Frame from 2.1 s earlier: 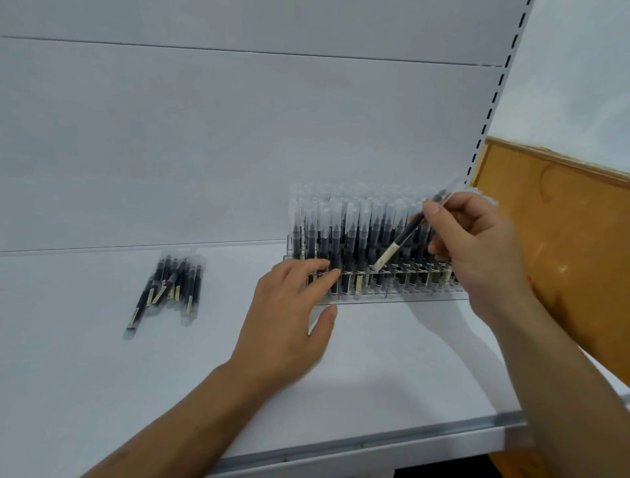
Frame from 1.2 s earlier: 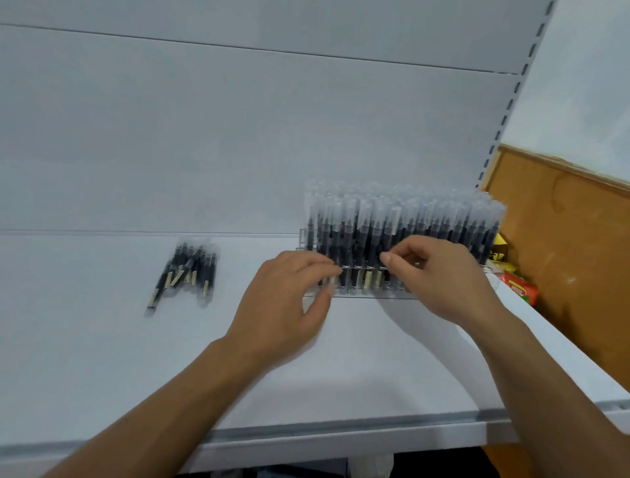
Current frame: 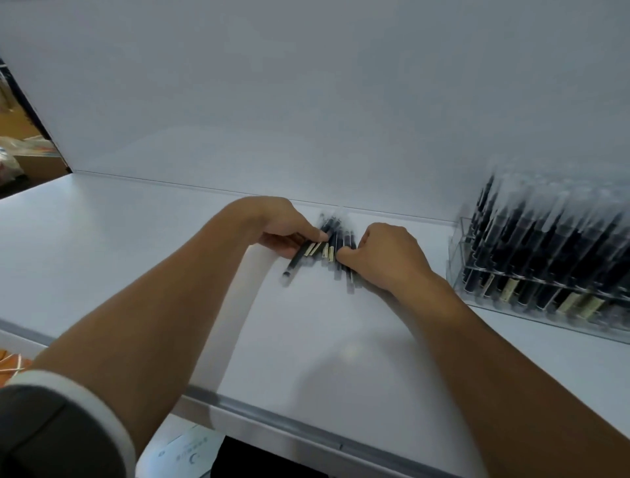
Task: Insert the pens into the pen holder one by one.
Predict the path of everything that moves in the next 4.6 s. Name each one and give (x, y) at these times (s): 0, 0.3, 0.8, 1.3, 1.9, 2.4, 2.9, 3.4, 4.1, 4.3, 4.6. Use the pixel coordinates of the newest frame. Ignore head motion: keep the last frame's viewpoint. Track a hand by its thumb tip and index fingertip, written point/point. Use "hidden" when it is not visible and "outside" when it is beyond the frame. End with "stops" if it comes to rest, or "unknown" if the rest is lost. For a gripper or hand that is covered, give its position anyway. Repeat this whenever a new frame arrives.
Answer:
black pen with clear cap: (352, 256) (355, 258) (373, 240) outside outside outside outside hidden hidden hidden hidden
black pen with clear cap: (299, 255) (297, 258) (316, 178) (563, 224) outside outside outside outside outside outside outside
black pen with clear cap: hidden (307, 248) (322, 235) (527, 294) outside (624, 308) outside outside stops
left hand: (330, 237)/(317, 248) (321, 235)/(317, 243) (321, 192)/(325, 212) (541, 254)/(528, 274) outside outside/(624, 322) outside outside outside outside outside
right hand: (346, 251)/(367, 260) (349, 252)/(368, 264) (371, 233)/(374, 238) (623, 284)/outside outside outside outside outside outside outside outside

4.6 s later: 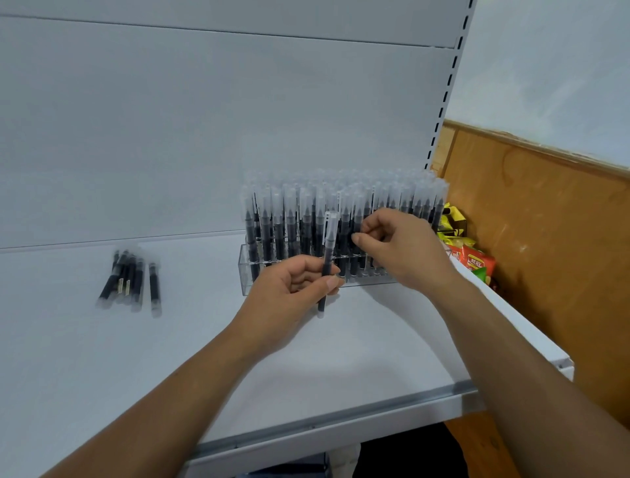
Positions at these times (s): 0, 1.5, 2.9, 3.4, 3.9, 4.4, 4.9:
black pen with clear cap: (327, 263) (372, 238) hidden hidden hidden hidden hidden
black pen with clear cap: (155, 286) (155, 286) (144, 278) (161, 278) (174, 280) (161, 264) (260, 247)
black pen with clear cap: hidden hidden hidden hidden (112, 272) (86, 255) (219, 245)
black pen with clear cap: hidden hidden hidden hidden (104, 273) (79, 267) (213, 256)
left hand: (337, 283)/(339, 273) (342, 307)/(338, 274) (114, 266)/(99, 270) (124, 270)/(107, 277) (125, 275)/(117, 281) (93, 265)/(100, 277) (228, 262)/(236, 262)
right hand: (352, 232)/(360, 232) (368, 224)/(376, 229) (141, 278)/(145, 289) (173, 281)/(169, 278) (175, 274)/(172, 283) (154, 254)/(150, 258) (252, 240)/(259, 236)

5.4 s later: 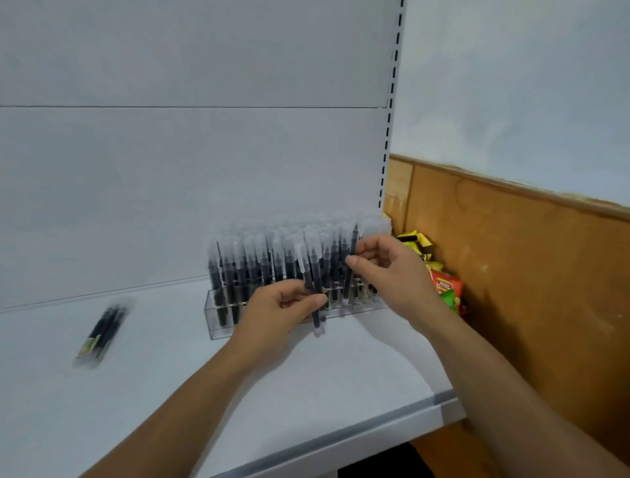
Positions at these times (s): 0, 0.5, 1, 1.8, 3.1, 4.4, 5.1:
black pen with clear cap: (350, 262) (343, 253) (338, 275) hidden hidden hidden hidden
black pen with clear cap: (317, 279) (321, 291) (321, 291) (357, 245) hidden hidden hidden
black pen with clear cap: (309, 288) (312, 294) (312, 293) (313, 295) (320, 295) (358, 269) hidden
left hand: (321, 300)/(324, 303) (322, 317)/(327, 309) (323, 318)/(326, 312) (324, 315)/(329, 309) (326, 316)/(334, 312) (321, 324)/(321, 295) (89, 343)/(98, 329)
right hand: (347, 257)/(351, 251) (341, 248)/(346, 243) (343, 269)/(345, 271) (355, 234)/(358, 236) (321, 289)/(321, 284) (355, 257)/(364, 261) (143, 346)/(156, 354)

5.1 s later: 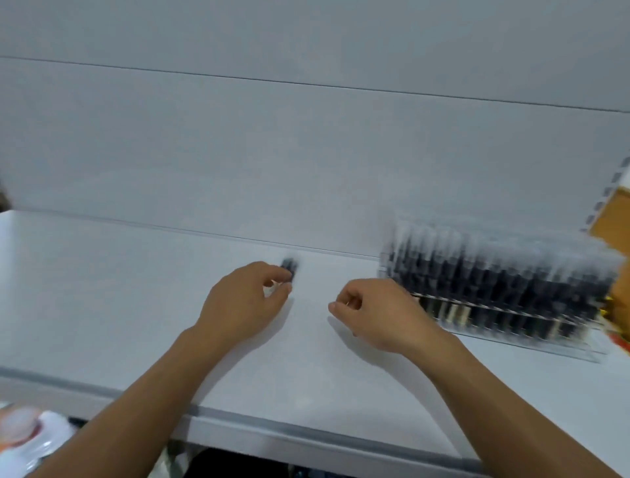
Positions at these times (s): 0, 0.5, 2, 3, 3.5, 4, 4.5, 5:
black pen with clear cap: (300, 280) (291, 278) (573, 301) (595, 303) hidden hidden hidden hidden
black pen with clear cap: hidden (279, 275) (493, 304) (564, 323) outside (621, 277) (591, 307) hidden
black pen with clear cap: hidden (274, 277) (482, 307) (551, 324) (561, 327) (563, 327) (563, 326) (578, 320)
left hand: (288, 282)/(291, 274) (282, 271)/(266, 273) (491, 315)/(491, 312) (563, 335)/(564, 326) (570, 342)/(578, 335) (571, 343)/(583, 336) (571, 342)/(584, 335) (574, 341)/(582, 330)
right hand: (331, 301)/(336, 311) (286, 275)/(303, 280) (557, 294)/(565, 296) (589, 306)/(590, 308) outside (626, 265)/(624, 264) (588, 306)/(595, 308) (578, 314)/(580, 316)

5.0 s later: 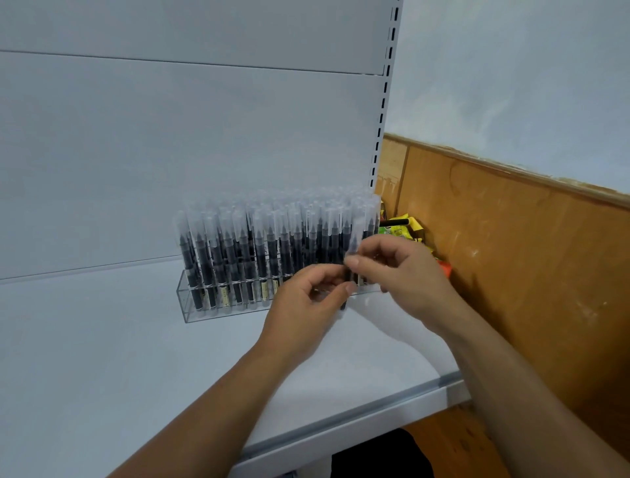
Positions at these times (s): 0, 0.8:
black pen with clear cap: (350, 264) (385, 241)
left hand: (352, 284)/(356, 272) (343, 305)/(345, 280)
right hand: (348, 260)/(351, 260) (378, 231)/(384, 235)

